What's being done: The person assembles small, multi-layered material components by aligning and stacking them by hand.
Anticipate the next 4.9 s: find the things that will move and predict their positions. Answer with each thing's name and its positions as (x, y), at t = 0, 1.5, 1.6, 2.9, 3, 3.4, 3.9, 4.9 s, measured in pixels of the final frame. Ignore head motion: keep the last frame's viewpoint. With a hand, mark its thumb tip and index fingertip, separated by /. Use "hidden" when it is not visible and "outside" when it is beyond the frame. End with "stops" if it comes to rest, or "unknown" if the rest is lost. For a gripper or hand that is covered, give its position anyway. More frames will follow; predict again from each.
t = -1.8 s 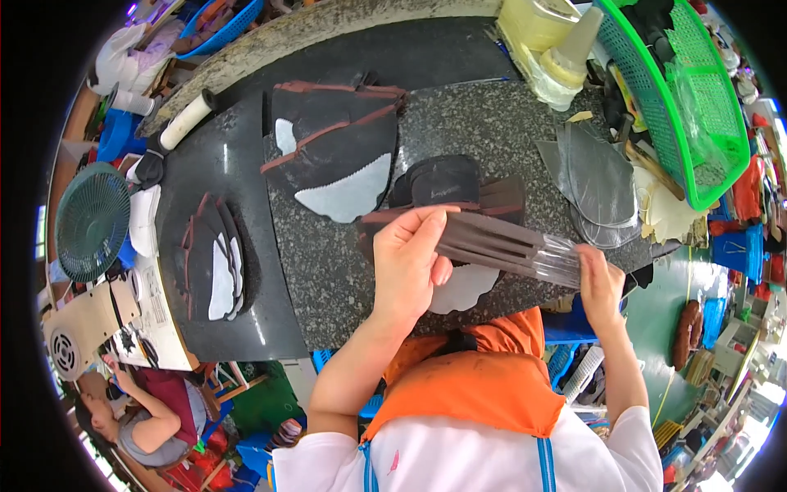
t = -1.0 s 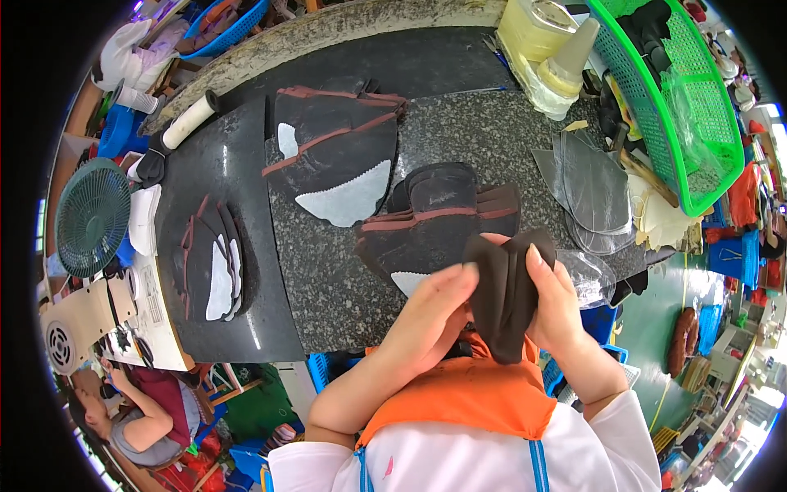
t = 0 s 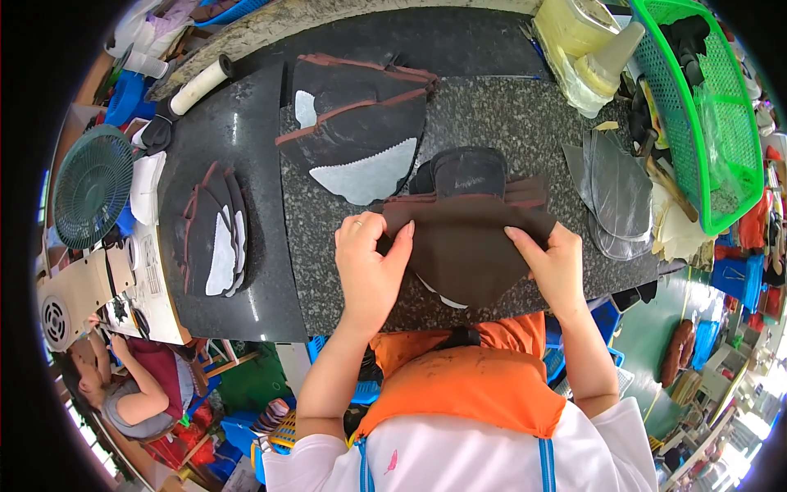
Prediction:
brown fabric lining piece: (619, 187) (619, 187) (618, 186) (532, 223) (534, 215) (498, 241) (484, 243) (488, 279)
black shoe upper with white toe patch: (359, 145) (363, 137) (358, 135) (452, 209) stops
clear plastic backing film: hidden hidden hidden (533, 216) (531, 212) (491, 255) (577, 270) hidden
left hand: (409, 232)/(397, 236) (351, 206)/(368, 184) (347, 198)/(361, 178) (497, 246)/(503, 227) (492, 248)/(499, 226) (446, 205)/(462, 196) (441, 188)/(461, 187) (417, 258)/(408, 260)
right hand: (516, 237)/(518, 224) (616, 234)/(617, 223) (621, 233)/(618, 223) (510, 262)/(507, 262) (500, 256)/(506, 258) (491, 269)/(505, 272) (600, 264)/(601, 248) (541, 242)/(536, 238)

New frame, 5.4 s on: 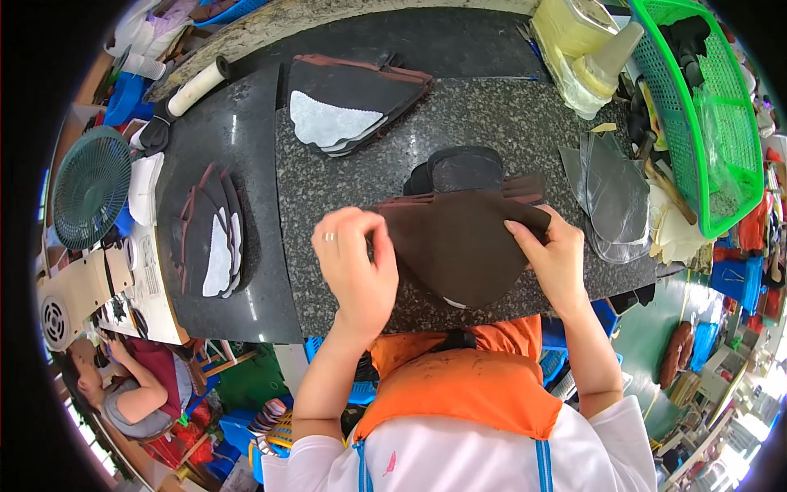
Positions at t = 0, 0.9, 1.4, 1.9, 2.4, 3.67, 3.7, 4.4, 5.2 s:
brown fabric lining piece: (465, 246) (504, 251) hidden hidden hidden hidden hidden hidden hidden
brown fabric lining piece: (616, 189) (621, 185) (551, 237) (537, 231) (494, 245) (529, 279) (524, 276) (464, 242) (467, 237)
black shoe upper with white toe patch: (352, 96) (423, 140) (453, 216) stops
black shoe upper with white toe patch: hidden hidden (351, 98) (351, 98) (351, 98) (351, 98) (351, 98) (351, 98) (369, 123)
clear plastic backing film: hidden hidden (542, 281) (534, 240) (501, 265) hidden hidden (592, 275) (592, 275)
left hand: (389, 233)/(386, 232) (418, 227)/(443, 177) (523, 287)/(531, 252) (506, 262)/(511, 251) (438, 237)/(452, 220) (458, 250)/(500, 241) (459, 255)/(493, 243) (404, 223)/(391, 217) (333, 155)/(344, 119)
right hand: (514, 226)/(519, 216) (622, 233)/(620, 219) (544, 255)/(542, 248) (518, 271)/(513, 269) (515, 270)/(530, 279) (582, 259)/(536, 231) (580, 259)/(542, 231) (511, 228)/(513, 212) (616, 238)/(615, 228)

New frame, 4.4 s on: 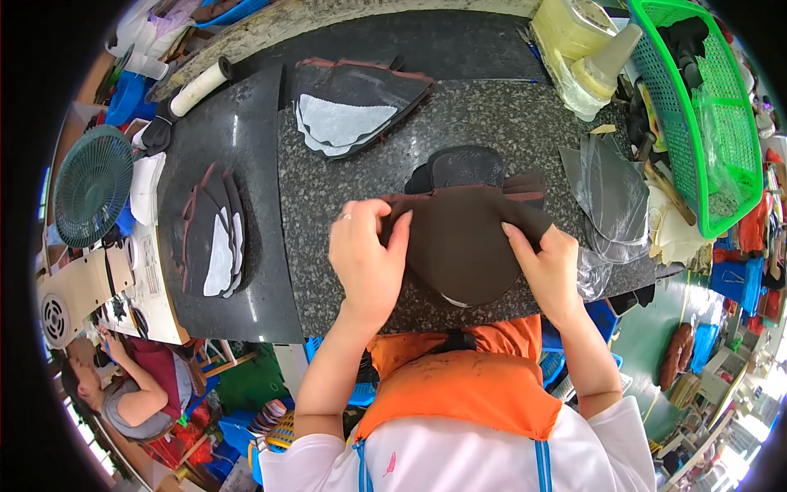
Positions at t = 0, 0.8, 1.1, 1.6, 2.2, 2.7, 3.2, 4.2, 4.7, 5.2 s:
brown fabric lining piece: (614, 189) (614, 189) (612, 195) (544, 249) (527, 240) (498, 255) (461, 242) (466, 266) (471, 245) (462, 239)
black shoe upper with white toe patch: (357, 98) (371, 124) (467, 224) (472, 217) stops
clear plastic backing film: hidden hidden hidden hidden (543, 240) (522, 258) (569, 268) (602, 273) stops
left hand: (405, 223)/(393, 218) (336, 156)/(347, 120) (481, 303)/(504, 271) (507, 280)/(516, 259) (495, 258)/(502, 244) (457, 230)/(467, 218) (449, 207)/(466, 200) (408, 243)/(398, 249) (435, 239)/(423, 229) (344, 165)/(339, 116)
right hand: (511, 228)/(513, 213) (615, 239)/(614, 228) (622, 238)/(625, 235) (522, 285)/(520, 277) (511, 279)/(507, 278) (503, 279)/(519, 281) (589, 261)/(595, 241) (529, 246)/(535, 234) (524, 218)/(525, 211) (605, 232)/(611, 207)

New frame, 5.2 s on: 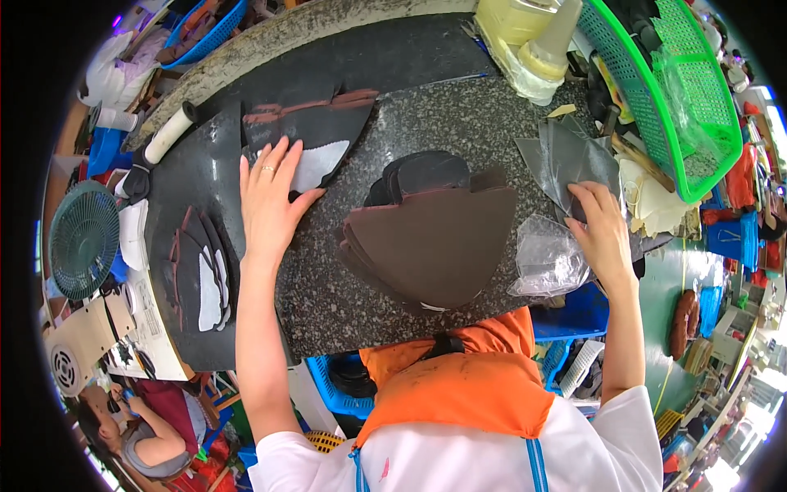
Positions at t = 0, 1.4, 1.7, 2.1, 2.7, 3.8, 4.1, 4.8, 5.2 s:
brown fabric lining piece: (580, 166) (503, 212) (485, 245) (484, 198) (499, 242) (440, 250) stops
black shoe upper with white toe patch: hidden (301, 148) (301, 148) (301, 148) (301, 148) (301, 148) (301, 148) (316, 154) (311, 156)
clear plastic backing film: hidden (498, 226) (492, 274) (490, 242) (561, 276) stops
left hand: (310, 189)/(297, 144) (470, 252)/(481, 234) (428, 244)/(440, 228) (453, 212)/(458, 204) (504, 300)/(516, 278) (373, 240)/(374, 245) (371, 241)/(370, 233) (313, 204)/(313, 163) (336, 217)/(332, 182)
right hand: (578, 215)/(580, 188) (491, 265)/(490, 264) (494, 268)/(509, 270) (521, 214)/(524, 199) (565, 249)/(523, 248) (487, 227)/(489, 210) (479, 226)/(485, 210) (587, 217)/(586, 204) (591, 222)/(591, 211)

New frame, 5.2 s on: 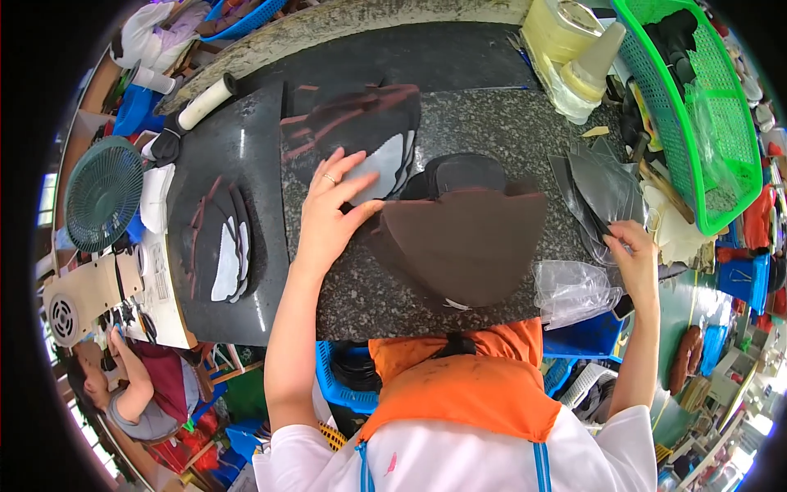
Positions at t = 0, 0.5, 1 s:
brown fabric lining piece: (603, 193) (603, 201) (563, 240)
black shoe upper with white toe patch: (354, 141) (329, 122) (466, 228)
left hand: (369, 205)/(371, 170) (310, 161)/(313, 138) (501, 298)/(510, 265)
right hand: (612, 243)/(613, 232) (616, 232)/(615, 226) (527, 274)/(524, 269)

